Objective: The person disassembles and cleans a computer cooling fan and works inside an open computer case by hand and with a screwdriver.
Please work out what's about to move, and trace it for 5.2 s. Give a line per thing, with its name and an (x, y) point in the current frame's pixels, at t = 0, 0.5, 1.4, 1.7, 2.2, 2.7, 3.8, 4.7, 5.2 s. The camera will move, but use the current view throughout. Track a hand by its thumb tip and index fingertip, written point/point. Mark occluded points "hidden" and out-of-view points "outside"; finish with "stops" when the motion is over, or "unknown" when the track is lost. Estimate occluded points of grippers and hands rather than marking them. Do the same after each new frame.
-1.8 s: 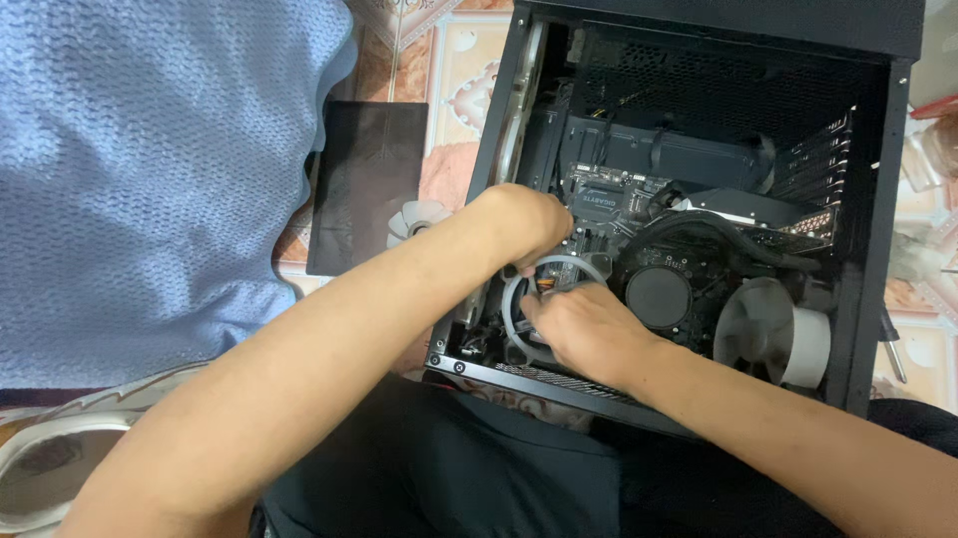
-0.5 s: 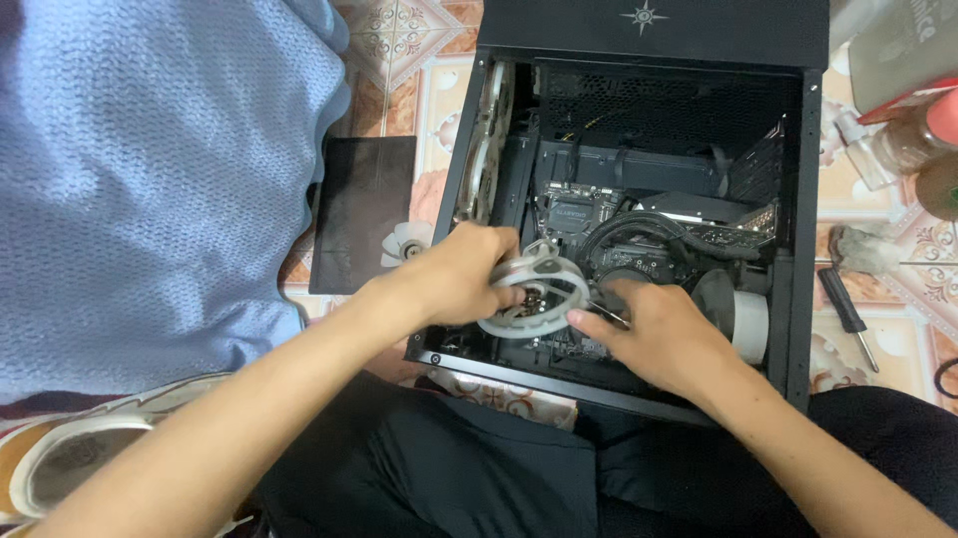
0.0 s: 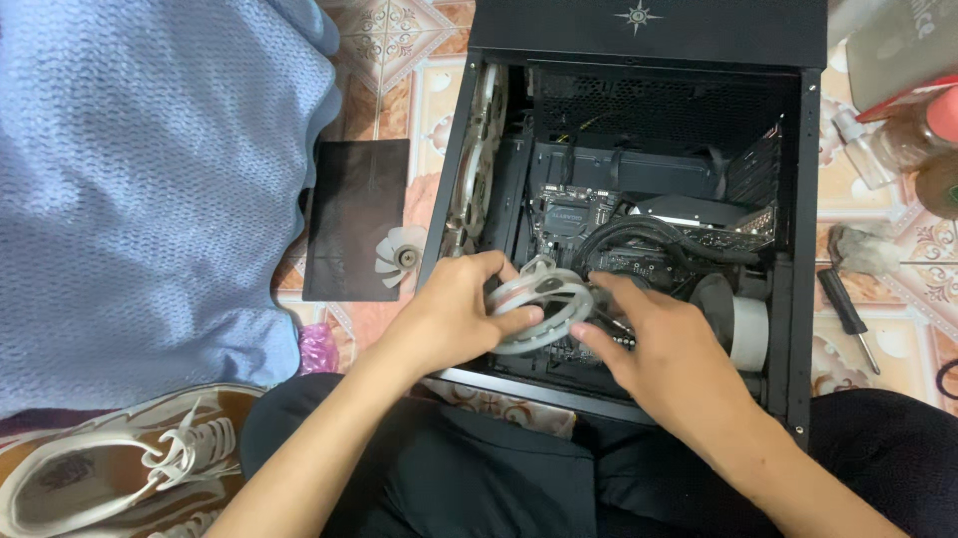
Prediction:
white ring-shaped fan frame with motor hub: (539, 308) (545, 346) (550, 365) (553, 370) (584, 360) (579, 349) (550, 343) (569, 341) (555, 349)
small thin metal tool: (615, 332) (619, 357) (617, 369) (627, 375) hidden hidden hidden hidden hidden
left hand: (531, 324)/(512, 309) (524, 334)/(547, 339) (464, 219)/(480, 212) (479, 257)/(495, 237) (481, 277)/(501, 262) (501, 361)/(517, 329) (490, 356)/(491, 331) (501, 340)/(507, 340) (502, 345)/(517, 313)
right hand: (583, 325)/(593, 276) (584, 368)/(566, 309) (591, 396)/(601, 384) (599, 394)/(606, 388) (659, 388)/(647, 364) (660, 360)/(656, 347) (577, 343)/(604, 354) (615, 329)/(614, 330) (586, 351)/(602, 361)

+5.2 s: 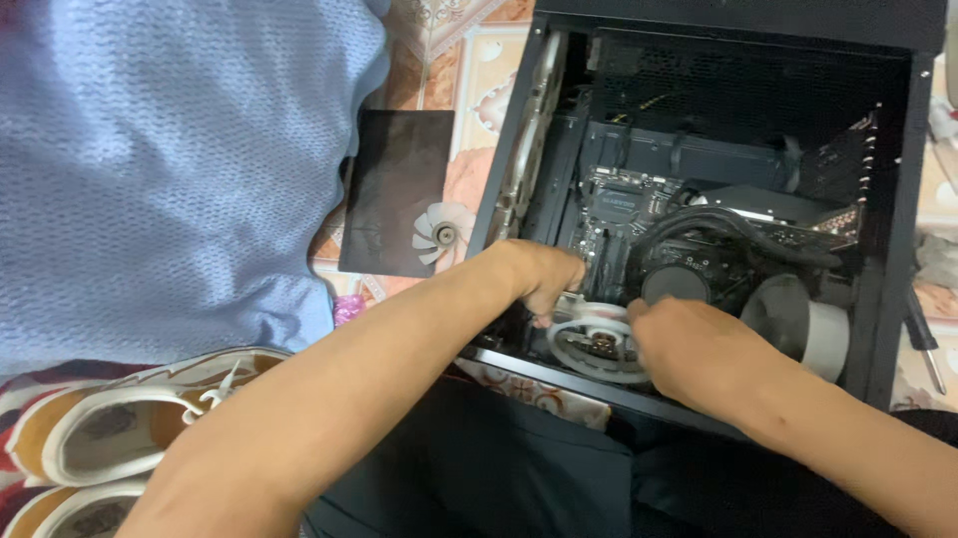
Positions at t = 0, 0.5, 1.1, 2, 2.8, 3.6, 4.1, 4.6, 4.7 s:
white ring-shaped fan frame with motor hub: (602, 341) (598, 339) (591, 332) (597, 307) (598, 321) (591, 316) (593, 318) (584, 325) (595, 325)
small thin metal tool: hidden hidden hidden hidden hidden (694, 259) (680, 231) (693, 242) (690, 249)
left hand: (543, 332)/(560, 300) (541, 340)/(558, 308) (572, 356)/(578, 320) (578, 327)/(565, 317) (579, 327)/(595, 276) (577, 321)/(586, 296) (571, 337)/(564, 302) (562, 318)/(566, 280) (582, 322)/(595, 296)
right hand: (639, 346)/(655, 358) (645, 344)/(635, 324) (622, 311)/(625, 283) (633, 323)/(649, 278) (689, 311)/(681, 292) (679, 269)/(668, 269) (675, 238)/(660, 227) (684, 251)/(660, 228) (688, 256)/(665, 224)

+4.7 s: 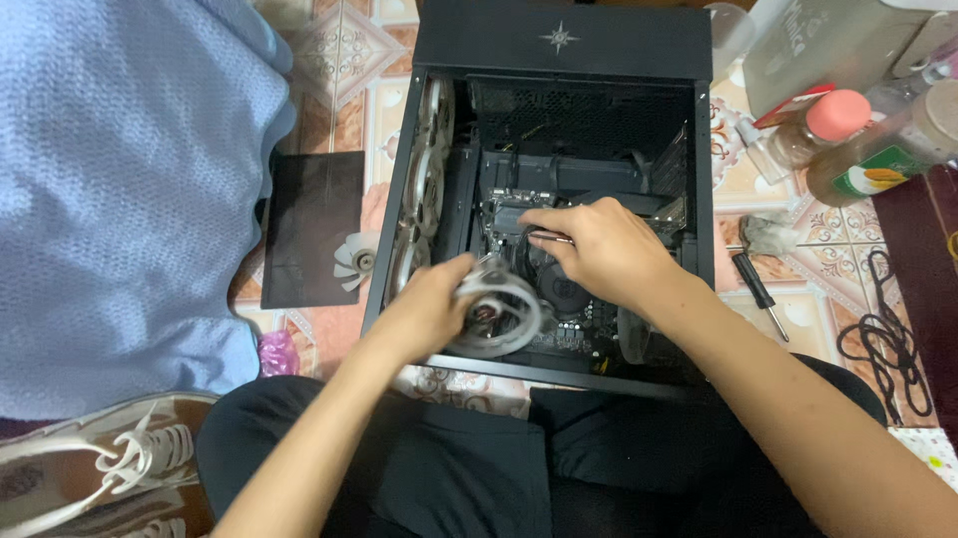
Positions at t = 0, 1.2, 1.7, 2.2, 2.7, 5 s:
left hand: (475, 311)/(486, 288) (484, 315)/(492, 311) (482, 317)/(479, 310) (465, 316)/(472, 290) (486, 286)/(487, 278) unknown
right hand: (546, 241)/(529, 220) (560, 315)/(568, 323) (512, 253)/(536, 260) (507, 258)/(530, 260) (519, 314)/(515, 323) unknown

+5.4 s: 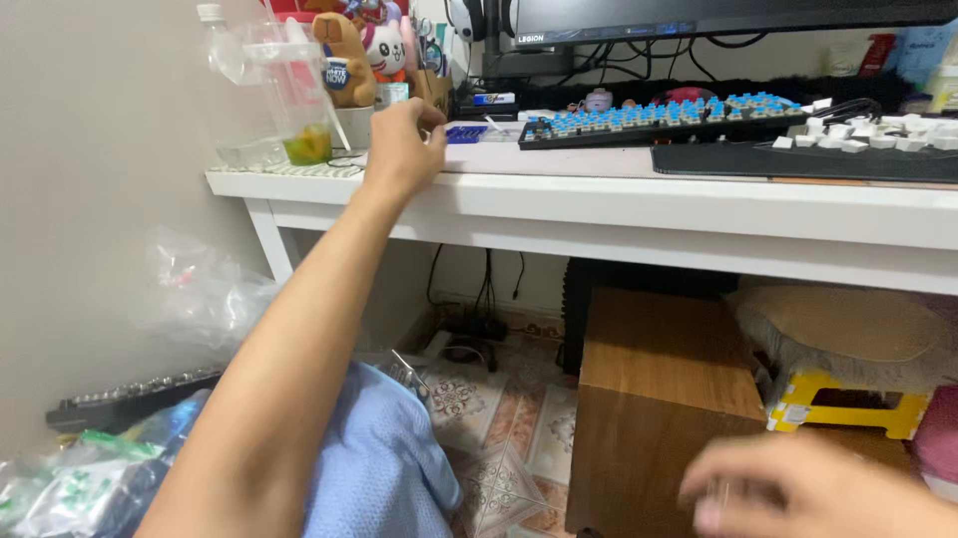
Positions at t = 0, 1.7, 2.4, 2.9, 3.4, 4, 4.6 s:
left hand: (434, 131)/(443, 127) (449, 136)/(432, 125) outside outside outside outside outside

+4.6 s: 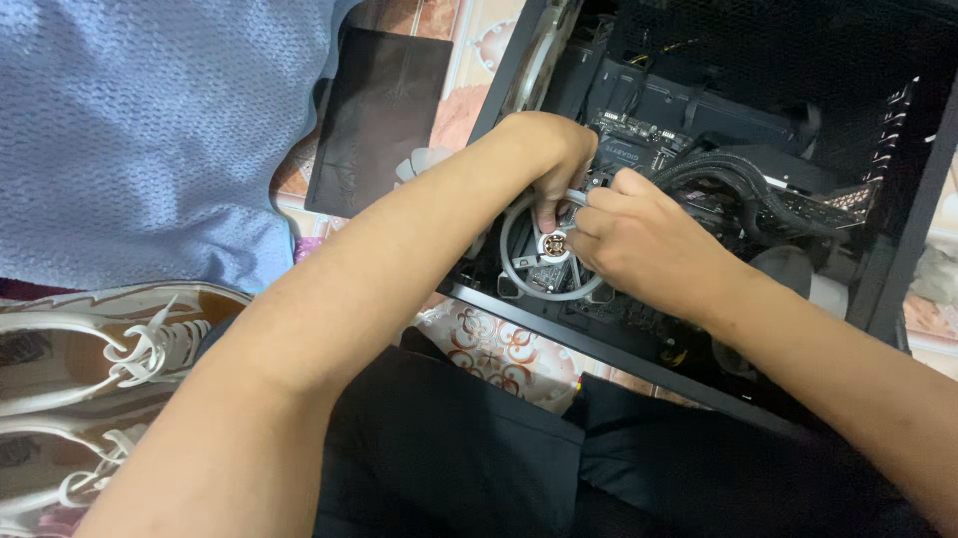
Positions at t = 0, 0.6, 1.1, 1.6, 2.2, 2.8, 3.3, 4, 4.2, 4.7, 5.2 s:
white ring-shaped fan frame with motor hub: (555, 245) (558, 244) (558, 242) (558, 241) (557, 242) (558, 245) (562, 245) (570, 239) (571, 239) (559, 245) (574, 235)
left hand: (545, 238)/(556, 206) (539, 235)/(561, 183) (543, 235)/(560, 184) (545, 237)/(560, 190) (534, 219)/(555, 164) (543, 241)/(561, 187) (542, 238)/(561, 195) (532, 255)/(540, 229) (538, 247)/(544, 217) (525, 258)/(547, 204) (525, 263)/(549, 212)
right hand: (572, 235)/(600, 255) (566, 234)/(587, 234) (567, 235)/(597, 240) (567, 228)/(600, 242) (566, 221)/(586, 240) (582, 222)/(611, 233) (578, 223)/(618, 238) (593, 255)/(605, 261) (596, 245)/(600, 254) (568, 249)/(569, 259) (575, 232)/(592, 243)

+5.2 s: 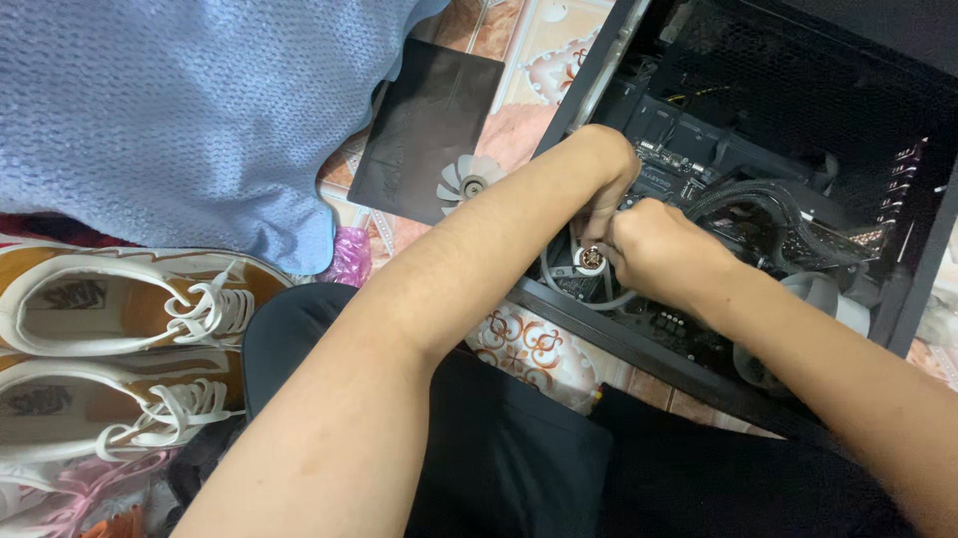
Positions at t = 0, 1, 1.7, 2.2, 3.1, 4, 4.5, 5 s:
left hand: (556, 275)/(578, 231) (568, 255)/(588, 213) (582, 259)/(595, 216) (571, 261)/(595, 216) (576, 270)/(601, 219) (578, 268)/(605, 225) (577, 249)/(601, 222) (579, 238)/(611, 212)
right hand: (610, 247)/(624, 260) (608, 257)/(623, 263) (616, 250)/(610, 247) (618, 252)/(613, 258) (612, 243)/(608, 251) (609, 241)/(616, 243) (610, 266)/(610, 266) (603, 248)/(602, 256)

